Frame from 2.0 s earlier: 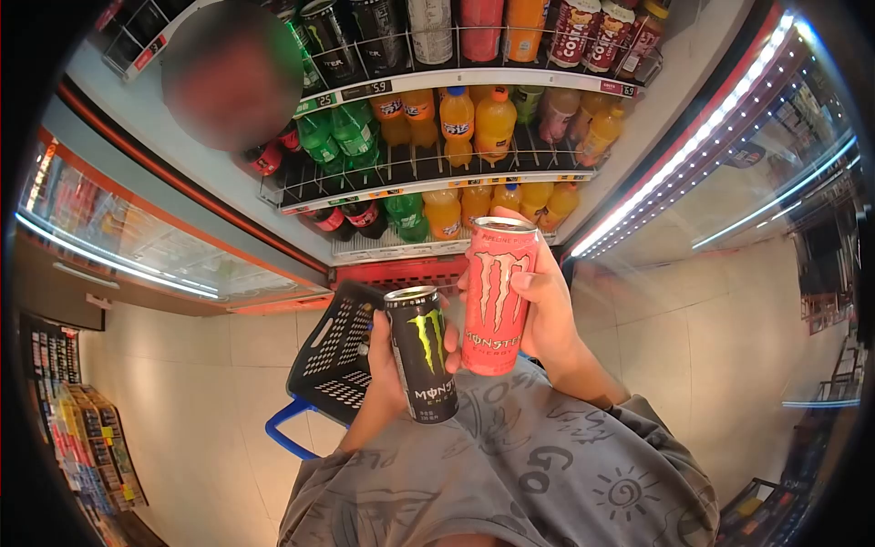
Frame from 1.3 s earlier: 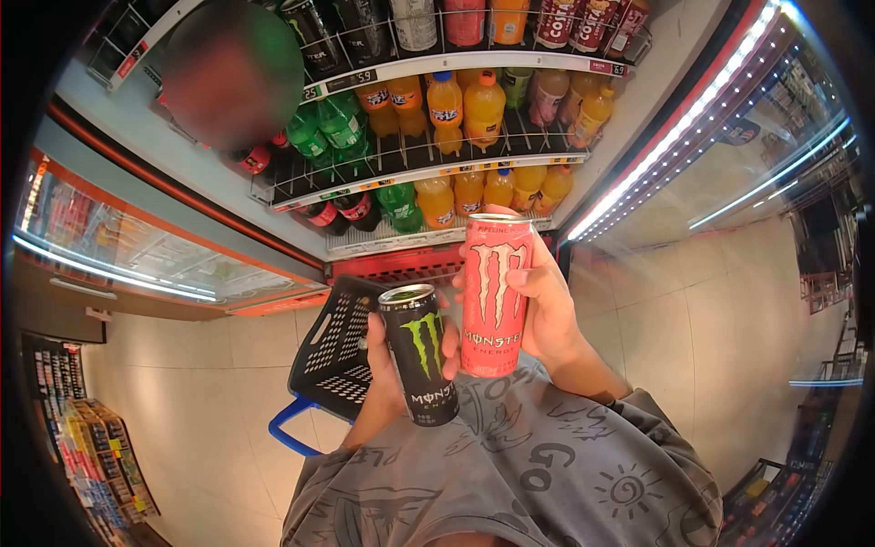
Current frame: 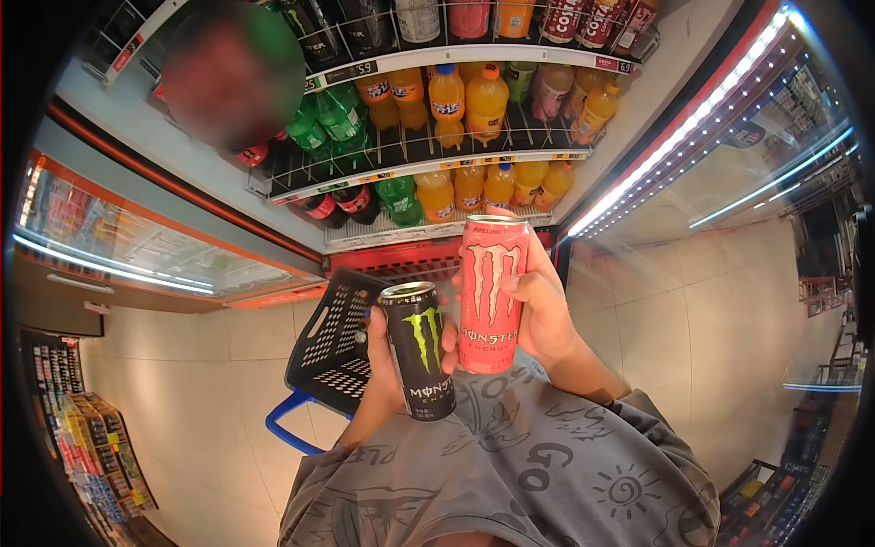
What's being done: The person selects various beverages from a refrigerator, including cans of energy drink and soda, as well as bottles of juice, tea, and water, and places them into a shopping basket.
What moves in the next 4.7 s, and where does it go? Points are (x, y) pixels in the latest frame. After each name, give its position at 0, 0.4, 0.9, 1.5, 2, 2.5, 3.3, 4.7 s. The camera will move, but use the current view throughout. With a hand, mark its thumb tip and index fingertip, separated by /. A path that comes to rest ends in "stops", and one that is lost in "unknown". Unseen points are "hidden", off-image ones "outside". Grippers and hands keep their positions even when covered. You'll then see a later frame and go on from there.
left hand: (359, 304)/(441, 299) (355, 325)/(444, 304) (356, 332)/(456, 318) (354, 327)/(450, 313) (350, 325)/(449, 311) (347, 326)/(443, 309) stops
right hand: (509, 278)/(488, 213) (510, 269)/(478, 237) (550, 251)/(472, 240) (554, 246)/(477, 235) (552, 235)/(476, 248) (541, 235)/(472, 244) (537, 240)/(472, 241) (540, 246)/(471, 252)

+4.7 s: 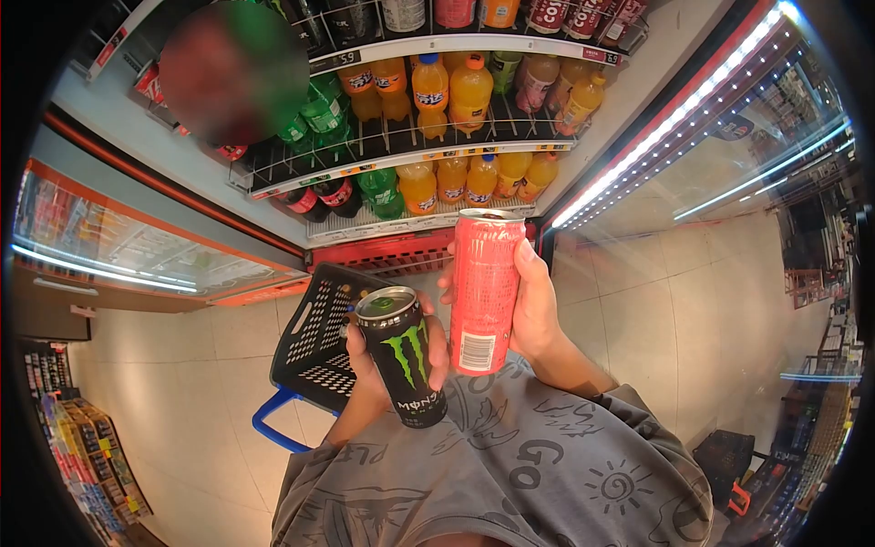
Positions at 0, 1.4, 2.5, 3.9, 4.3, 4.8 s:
left hand: (330, 326)/(426, 307) (334, 328)/(427, 311) (351, 316)/(438, 300) (365, 322)/(443, 305) stops

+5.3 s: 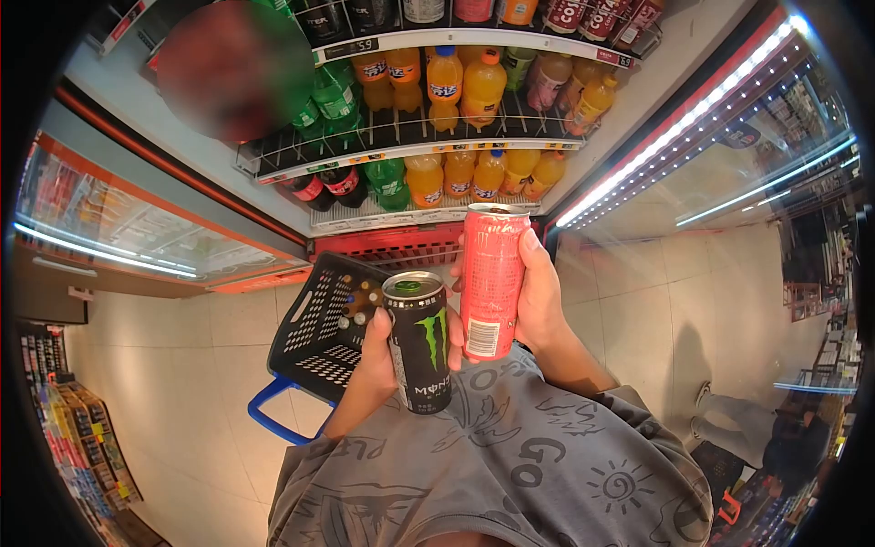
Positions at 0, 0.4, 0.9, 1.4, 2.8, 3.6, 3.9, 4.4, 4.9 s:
pink Monster energy can: (494, 282) (492, 280) (492, 275) (492, 265) (487, 272) (547, 1) outside outside outside
black Monster energy can: (417, 342) (417, 342) (415, 337) (413, 332) (412, 337) (371, 336) (366, 331) (372, 328) (365, 332)
left hand: (367, 307)/(450, 292) (366, 307)/(447, 293) (364, 303)/(444, 287) (363, 292)/(440, 280) (364, 299)/(437, 293) (308, 303)/(374, 285) (301, 299)/(366, 281) (308, 294)/(370, 278) (301, 304)/(360, 285)
right hand: (531, 227)/(469, 235) (528, 225)/(470, 229) (527, 219)/(470, 222) (524, 207)/(490, 191) (489, 229)/(477, 192) outside outside outside outside

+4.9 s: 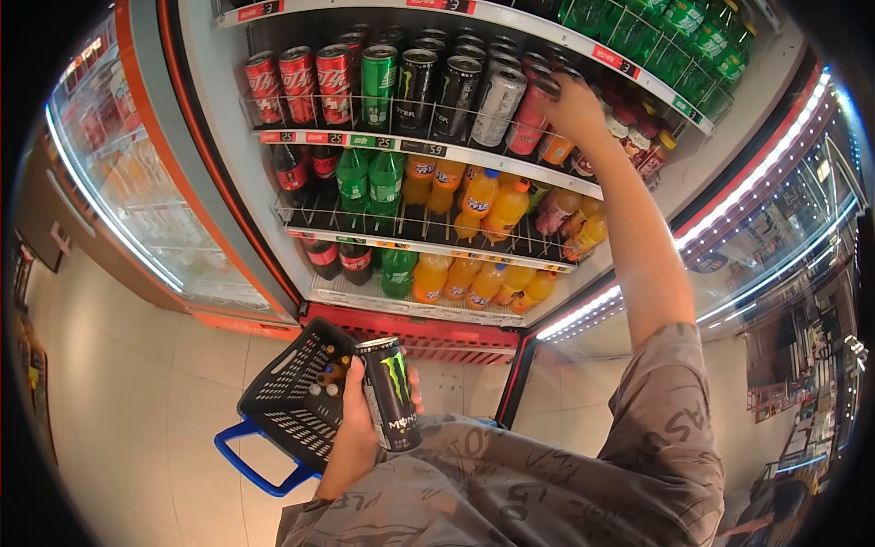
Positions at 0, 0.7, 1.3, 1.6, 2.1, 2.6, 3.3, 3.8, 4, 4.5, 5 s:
black Monster energy can: (390, 394) (446, 395) (468, 356) (464, 353) (481, 195) (438, 88) (416, 92) stops
left hand: (348, 355)/(401, 353) (430, 347)/(474, 365) (442, 363)/(456, 356) (464, 384)/(441, 348) (421, 379)/(406, 347) (375, 388)/(371, 370) (359, 396)/(357, 385) (367, 414)/(363, 406) (353, 406)/(348, 402) (341, 425)/(341, 424) (319, 399)/(318, 402)
right hand: (541, 97)/(555, 76) (461, 366)/(446, 335) (492, 329)/(482, 301) (484, 339)/(485, 305) (492, 207)/(521, 165) (442, 94)/(474, 56) (398, 76)/(414, 60) (360, 301)/(355, 293) (356, 401)/(354, 397) (329, 391)/(335, 382) (328, 398)/(337, 389)

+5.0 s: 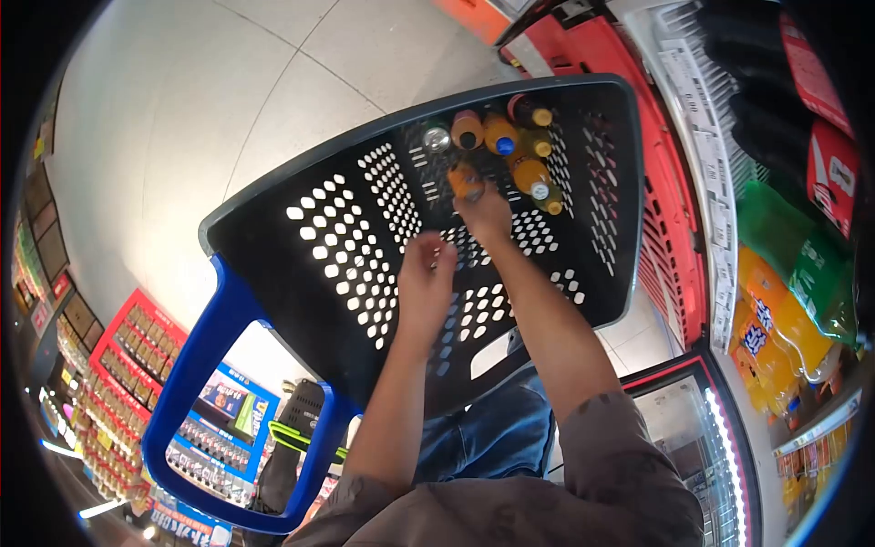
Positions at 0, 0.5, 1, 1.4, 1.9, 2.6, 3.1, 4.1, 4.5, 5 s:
orange Fanta can: (466, 183) (497, 268) (567, 405) outside outside hidden hidden hidden hidden hidden
green Sprite can: (436, 139) (439, 138) (456, 262) outside outside outside outside hidden hidden hidden
left hand: (452, 250)/(440, 238) (447, 153)/(430, 122) (469, 281)/(433, 261) outside unknown
right hand: (457, 200)/(484, 186) (496, 309)/(522, 266) (557, 454)/(600, 411) outside unknown

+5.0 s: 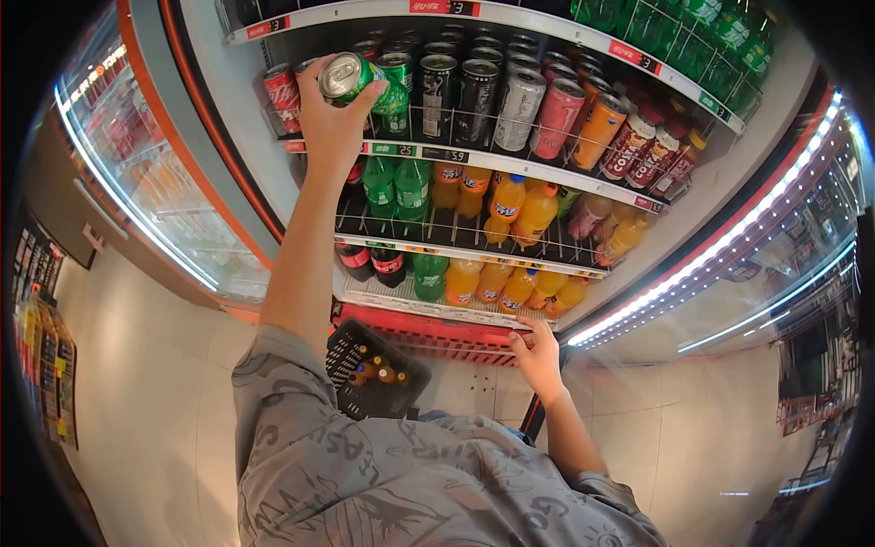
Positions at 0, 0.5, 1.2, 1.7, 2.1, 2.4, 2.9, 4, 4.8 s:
green Sprite can: (358, 81) (374, 70) (384, 66) (391, 100) (390, 96) (390, 96) hidden hidden hidden
left hand: (384, 82)/(338, 59) (395, 66)/(353, 47) (397, 49)/(365, 30) (400, 64)/(388, 60) (384, 280)/(383, 290) (381, 442)/(386, 451) (350, 412)/(361, 427) (383, 417)/(387, 419) (386, 370)/(376, 366)
right hand: (513, 334)/(520, 320) (509, 341)/(514, 328) (501, 358)/(504, 344) (502, 368)/(503, 354) (487, 379)/(487, 366) (445, 388)/(443, 377) (386, 391)/(384, 386) (395, 380)/(403, 371) (393, 384)/(401, 377)

